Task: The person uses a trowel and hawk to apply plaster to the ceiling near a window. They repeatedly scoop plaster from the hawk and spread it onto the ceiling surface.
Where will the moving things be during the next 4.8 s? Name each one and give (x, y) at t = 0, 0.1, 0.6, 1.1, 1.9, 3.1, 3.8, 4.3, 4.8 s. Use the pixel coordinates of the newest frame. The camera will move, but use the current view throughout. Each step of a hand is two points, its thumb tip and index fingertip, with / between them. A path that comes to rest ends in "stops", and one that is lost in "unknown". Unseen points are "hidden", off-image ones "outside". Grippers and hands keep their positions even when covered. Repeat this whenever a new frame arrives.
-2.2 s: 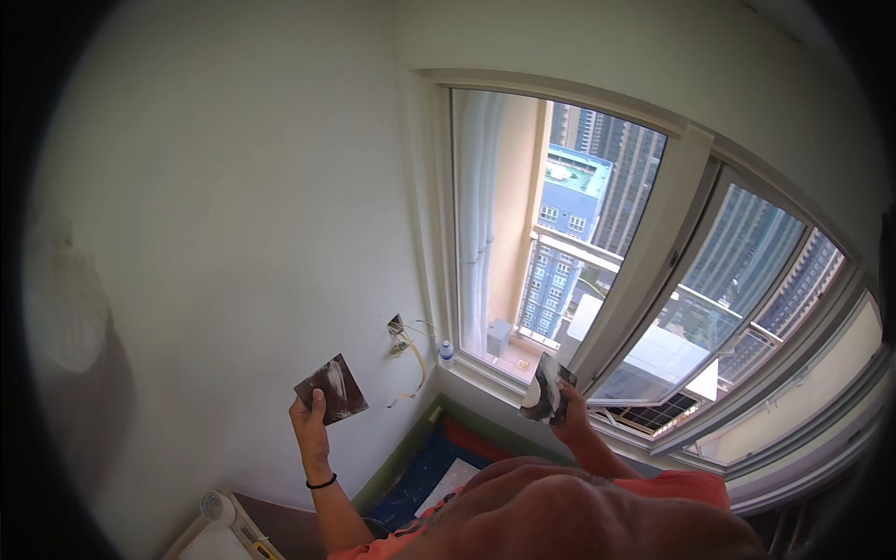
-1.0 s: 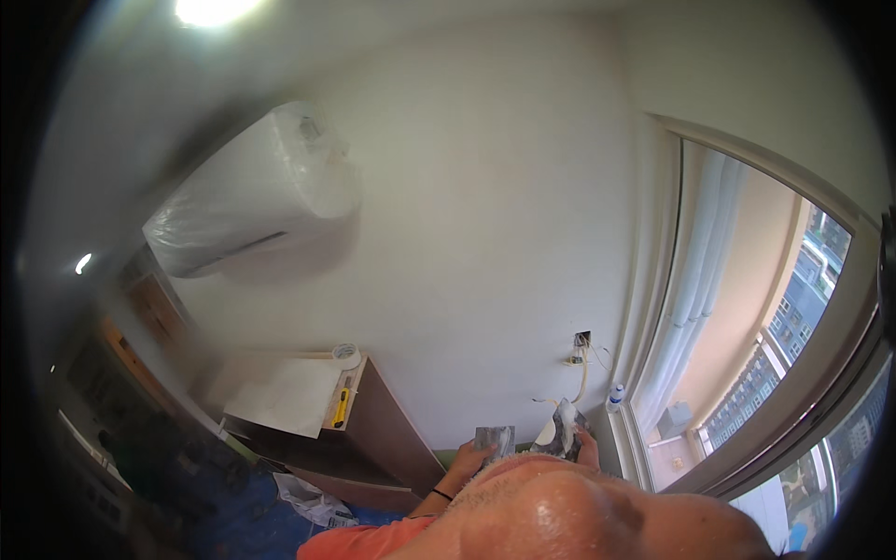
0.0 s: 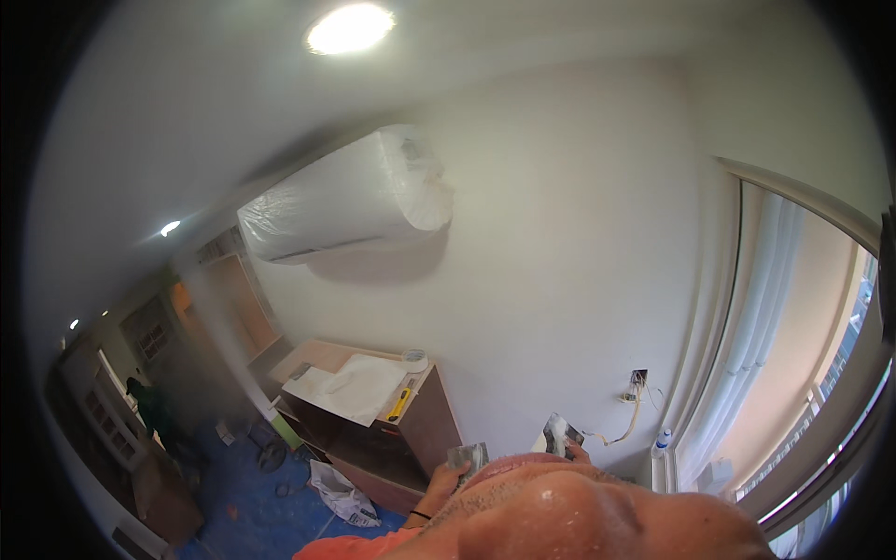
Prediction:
flat metal plaster scraper: (468, 459) (477, 457) (527, 477) (367, 443) (339, 394) (356, 414) (366, 410) stops
metal hawk plate with plaster: (561, 435) (568, 442) (611, 478) (566, 460) (547, 462) (548, 432) (538, 426) (410, 414) (451, 393)
left hand: (470, 461)/(473, 459) (478, 459)/(481, 459) (522, 471)/(528, 470) (369, 443)/(369, 442) (321, 388)/(330, 384) (359, 411)/(359, 401) (360, 403)/(359, 401) (363, 412)/(351, 405) (361, 426)/(363, 412)
right hand: (570, 443)/(559, 432) (575, 447)/(564, 437) (624, 469)/(614, 460) (577, 449)/(569, 446) (553, 454)/(549, 450) (556, 423)/(549, 423) (545, 414)/(536, 416) (417, 399)/(407, 403) (456, 378)/(444, 384)

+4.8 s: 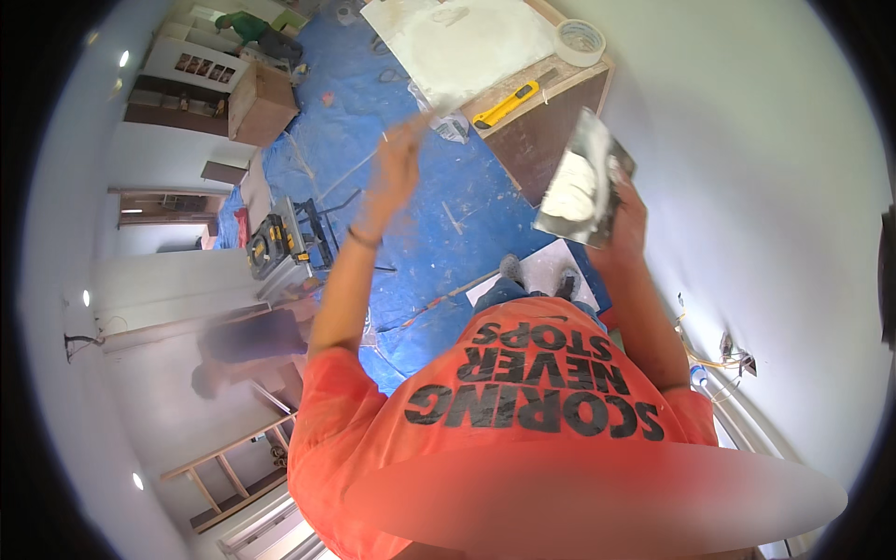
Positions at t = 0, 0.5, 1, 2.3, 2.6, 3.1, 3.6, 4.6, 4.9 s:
flat metal plaster scraper: (435, 111) (447, 58) (398, 195) (357, 343) (349, 349) (369, 351) (331, 346) outside hidden
metal hawk plate with plaster: (584, 182) (667, 292) (591, 222) (351, 284) (354, 291) (321, 277) (317, 298) (324, 297) (344, 287)
left hand: (420, 142)/(431, 120) (445, 57)/(439, 54) (398, 207)/(397, 188) (371, 353)/(354, 344) (352, 358)/(341, 344) (358, 361)/(355, 358) (345, 367)/(324, 339) outside unknown
right hand: (611, 168)/(588, 152) (690, 289)/(682, 268) (616, 212)/(587, 192) (360, 276)/(350, 290) (344, 266)/(337, 275) (309, 258)/(308, 257) (306, 285)/(306, 294) (306, 277)/(305, 287) (329, 264)/(327, 274)

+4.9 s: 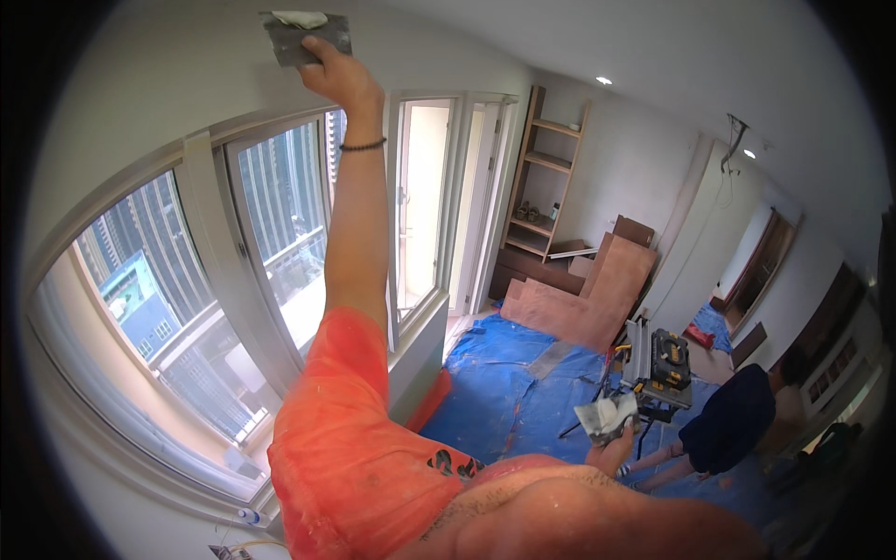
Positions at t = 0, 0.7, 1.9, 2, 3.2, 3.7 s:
metal hawk plate with plaster: (608, 417) (586, 427) (605, 489) (607, 489) (609, 457) (601, 461)
left hand: (324, 38)/(322, 34) outside outside outside outside outside
right hand: (633, 424)/(628, 413) (610, 427)/(604, 422) (627, 496)/(626, 482) (628, 499)/(626, 485) (631, 463)/(627, 450) (624, 469)/(621, 456)

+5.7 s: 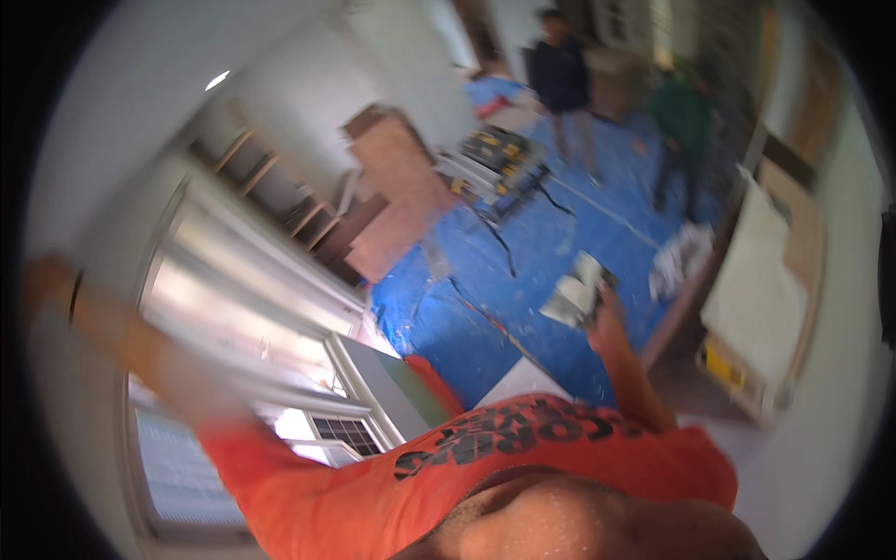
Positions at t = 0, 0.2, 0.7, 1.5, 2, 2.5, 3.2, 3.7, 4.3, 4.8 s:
flat metal plaster scraper: hidden hidden hidden hidden hidden (178, 94) (467, 342) (435, 382) (379, 383) (380, 381)
metal hawk plate with plaster: (578, 291) (593, 290) (598, 287) (585, 278) (590, 280) (581, 275) (500, 311) (444, 326) (414, 336) (419, 316)
right hand: (605, 282)/(591, 275) (617, 280)/(601, 268) (616, 274)/(600, 266) (606, 262)/(588, 257) (613, 267)/(595, 260) (616, 260)/(594, 248) (513, 288)/(502, 297) (459, 320)/(438, 324) (423, 314)/(411, 313) (436, 299)/(428, 293)

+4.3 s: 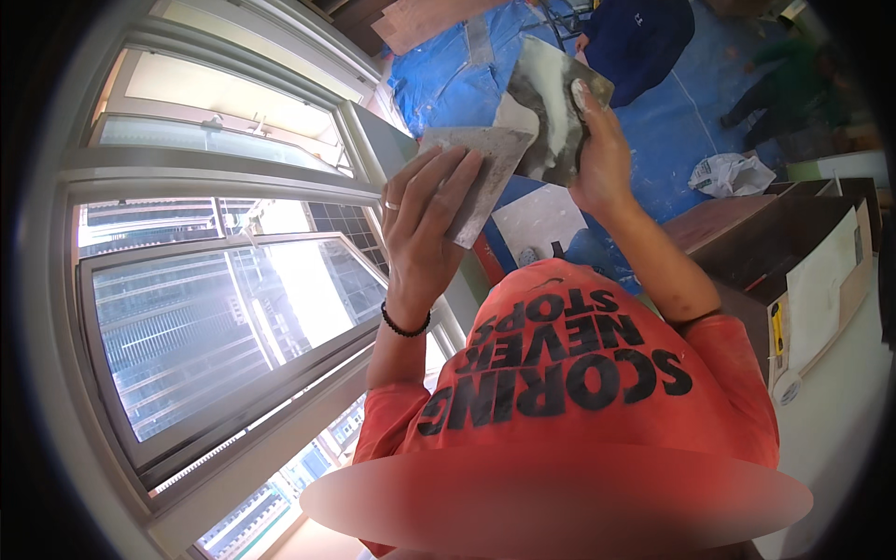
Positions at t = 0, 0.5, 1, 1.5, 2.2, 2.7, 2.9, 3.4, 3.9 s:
flat metal plaster scraper: (473, 175) (465, 171) (329, 149) hidden hidden hidden hidden hidden hidden
metal hawk plate with plaster: (549, 112) (566, 85) (616, 146) (635, 145) (646, 137) (659, 149) (678, 163) (691, 181) (656, 146)
left hand: (458, 199)/(474, 160) (451, 187)/(466, 157) (319, 172)/(302, 138) unknown
right hand: (581, 84)/(550, 76) (611, 71)/(587, 59) (662, 130)/(630, 113) (661, 130)/(633, 119) (677, 132)/(653, 117) (689, 144)/(665, 128) (706, 163)/(685, 146) (722, 183)/(701, 160) (690, 139)/(664, 120)

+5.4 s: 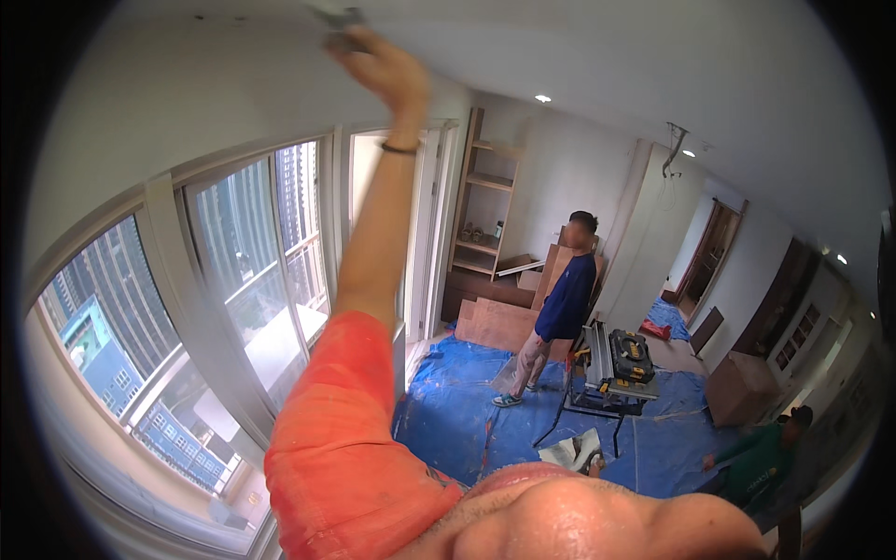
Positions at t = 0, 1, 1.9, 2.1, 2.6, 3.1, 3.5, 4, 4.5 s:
flat metal plaster scraper: (339, 24) outside (530, 428) (450, 370) (433, 368) (409, 322) (391, 339) (377, 352) (380, 329)
metal hawk plate with plaster: (573, 452) (560, 453) (552, 405) (523, 396) (510, 352) (472, 359) (447, 357) (451, 347) (426, 379)
left hand: (365, 27)/(347, 13) outside (502, 444)/(544, 447) (426, 380)/(460, 370) (422, 356)/(424, 353) (393, 312)/(405, 312) (373, 330)/(384, 329) (368, 347)/(374, 345) (372, 333)/(377, 326)
right hand: (595, 460)/(584, 447) (583, 455)/(575, 442) (560, 426)/(543, 409) (548, 394)/(531, 377) (544, 348)/(529, 336) (496, 350)/(481, 343) (472, 351)/(459, 340) (475, 335)/(467, 325) (445, 360)/(432, 368)

